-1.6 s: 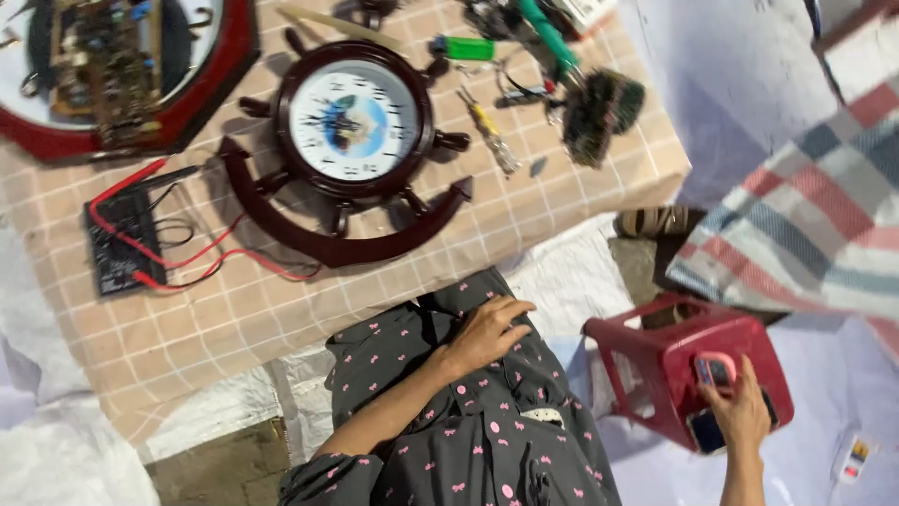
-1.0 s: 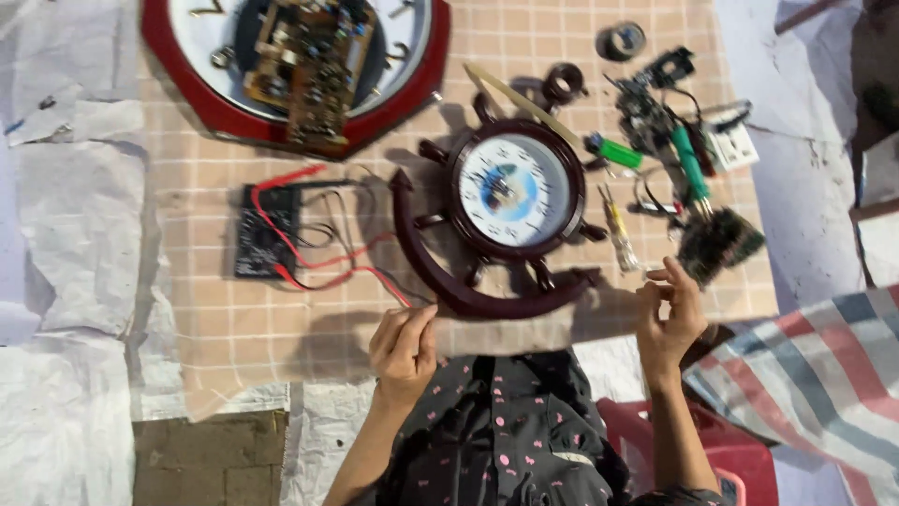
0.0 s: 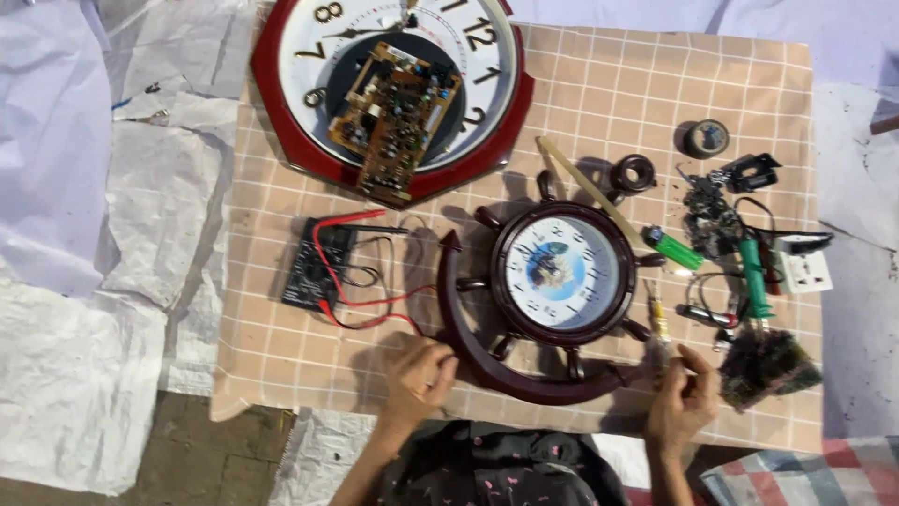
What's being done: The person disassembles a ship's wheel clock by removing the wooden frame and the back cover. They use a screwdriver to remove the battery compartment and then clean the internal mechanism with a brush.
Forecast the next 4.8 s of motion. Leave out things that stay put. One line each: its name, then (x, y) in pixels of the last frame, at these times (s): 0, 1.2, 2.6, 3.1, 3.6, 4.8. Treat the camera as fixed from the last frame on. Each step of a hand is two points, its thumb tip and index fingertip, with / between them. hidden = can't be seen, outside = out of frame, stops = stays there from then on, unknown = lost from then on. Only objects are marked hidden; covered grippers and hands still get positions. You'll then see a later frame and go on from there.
pale yellow glue stick: (593, 191) (592, 188) (736, 200) (684, 237) (691, 236) (691, 236)
left hand: (452, 357)/(452, 357) (453, 342)/(432, 309) (447, 345)/(436, 320) (435, 353)/(436, 333) (317, 327)/(258, 311) (525, 390)/(519, 333)
right hand: (682, 365)/(683, 349) (617, 236)/(637, 211) (768, 257)/(758, 262) (731, 291)/(729, 280) (713, 352)/(709, 341) (660, 363)/(670, 341)

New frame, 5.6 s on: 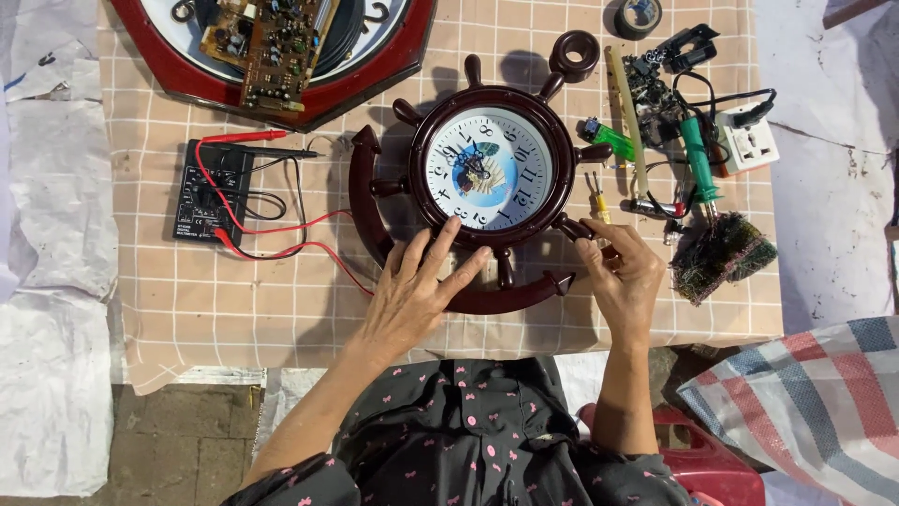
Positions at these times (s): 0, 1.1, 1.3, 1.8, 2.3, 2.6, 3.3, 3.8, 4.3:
dark brown ship's wheel clock frame: (480, 180) (465, 173) (472, 164) (492, 117) (419, 105) (412, 125) (479, 73) outside outside
left hand: (449, 284)/(488, 254) (437, 272)/(462, 265) (435, 272)/(447, 266) (410, 322)/(405, 275) (330, 250)/(318, 241) (338, 259)/(339, 250) (407, 200)/(402, 199) (453, 112)/(448, 81) (478, 14)/outside
right hand: (578, 235)/(583, 219) (566, 251)/(574, 230) (591, 252)/(594, 229) (593, 177)/(594, 140) (569, 156)/(548, 91) (584, 188)/(544, 187) (560, 189)/(557, 155) (606, 121)/(593, 92) (658, 49)/(647, 33)

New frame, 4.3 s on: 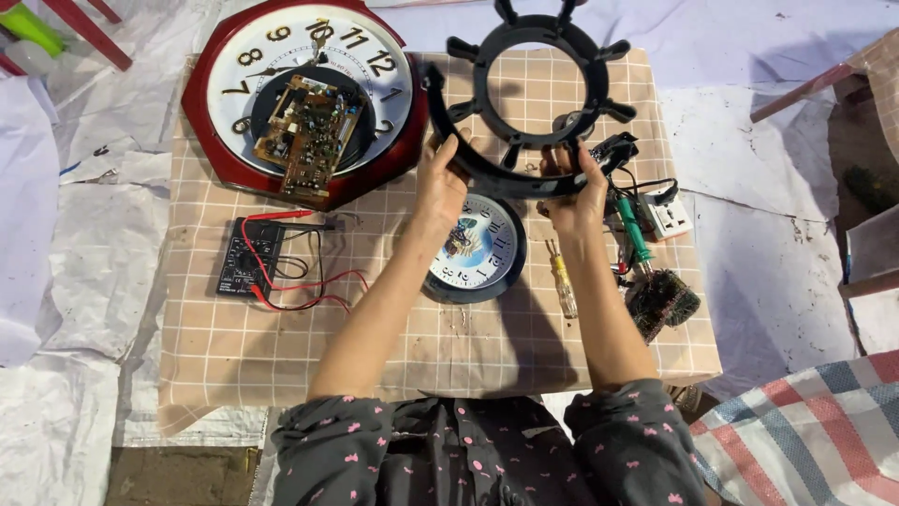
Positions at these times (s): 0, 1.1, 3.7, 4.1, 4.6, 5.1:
dark brown ship's wheel clock frame: (531, 96) (537, 109) (534, 123) stops
left hand: (455, 134)/(445, 123) (477, 162)/(444, 135) (417, 262)/(404, 241) (426, 255)/(404, 229) stops
right hand: (583, 154)/(576, 143) (585, 144)/(625, 146) (535, 265)/(542, 241) (513, 253)/(535, 237) stops

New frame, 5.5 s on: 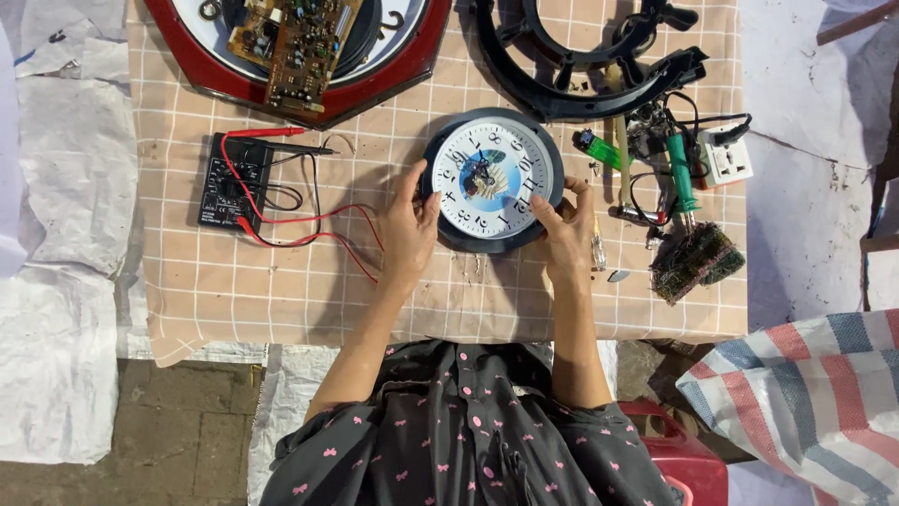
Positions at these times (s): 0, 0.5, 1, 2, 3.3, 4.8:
round clock body with white dial and black back: (492, 180) (491, 181) (487, 179) (472, 172) (480, 183) (475, 174)
left hand: (442, 194)/(426, 163) (466, 235)/(500, 200) (455, 236)/(489, 186) (453, 201)/(446, 184) (490, 145)/(484, 114) (480, 290)/(487, 283)
right hand: (533, 192)/(560, 178) (533, 194)/(560, 184) (549, 193)/(553, 177) (546, 200)/(562, 178) (517, 231)/(544, 193) (589, 118)/(590, 104)

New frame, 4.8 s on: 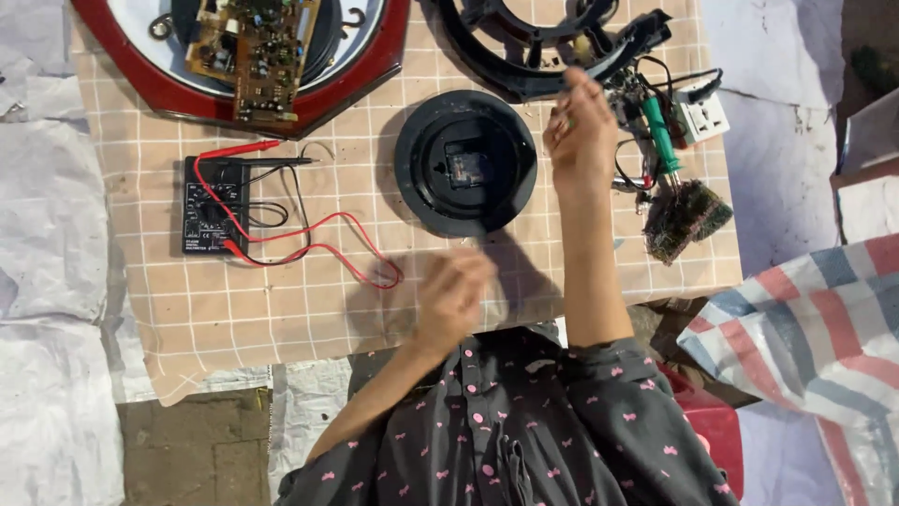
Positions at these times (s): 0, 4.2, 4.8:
left hand: (486, 279)/(492, 270) (594, 431)/(639, 396) (461, 208)/(394, 142)

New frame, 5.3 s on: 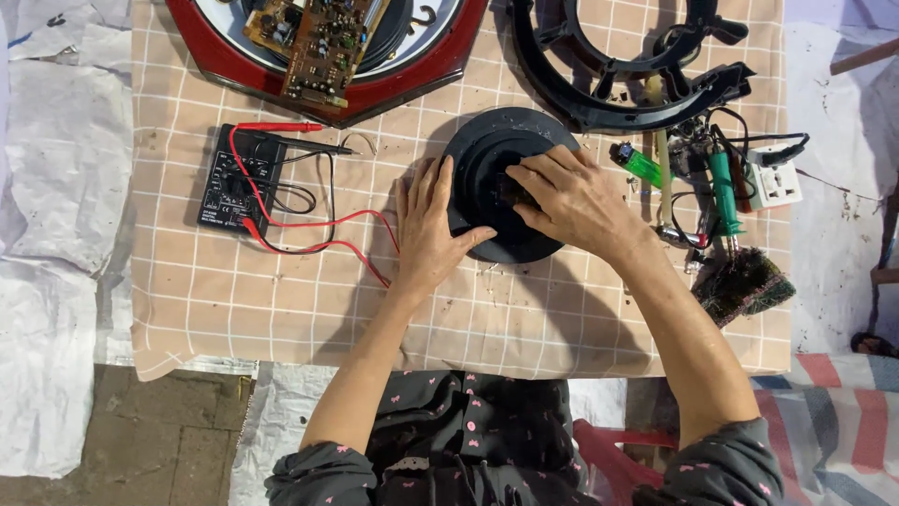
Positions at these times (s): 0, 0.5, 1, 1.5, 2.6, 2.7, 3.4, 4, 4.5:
left hand: (497, 234)/(450, 157) (498, 233)/(451, 157) (500, 224)/(486, 169) (523, 206)/(515, 179) (531, 206)/(536, 179) (528, 208)/(534, 179) (515, 197)/(528, 180) (519, 195)/(527, 188) (516, 197)/(531, 178)
right hand: (513, 207)/(515, 176) (517, 204)/(516, 174) (615, 222)/(612, 197) (594, 264)/(590, 243) (550, 246)/(577, 198) stops

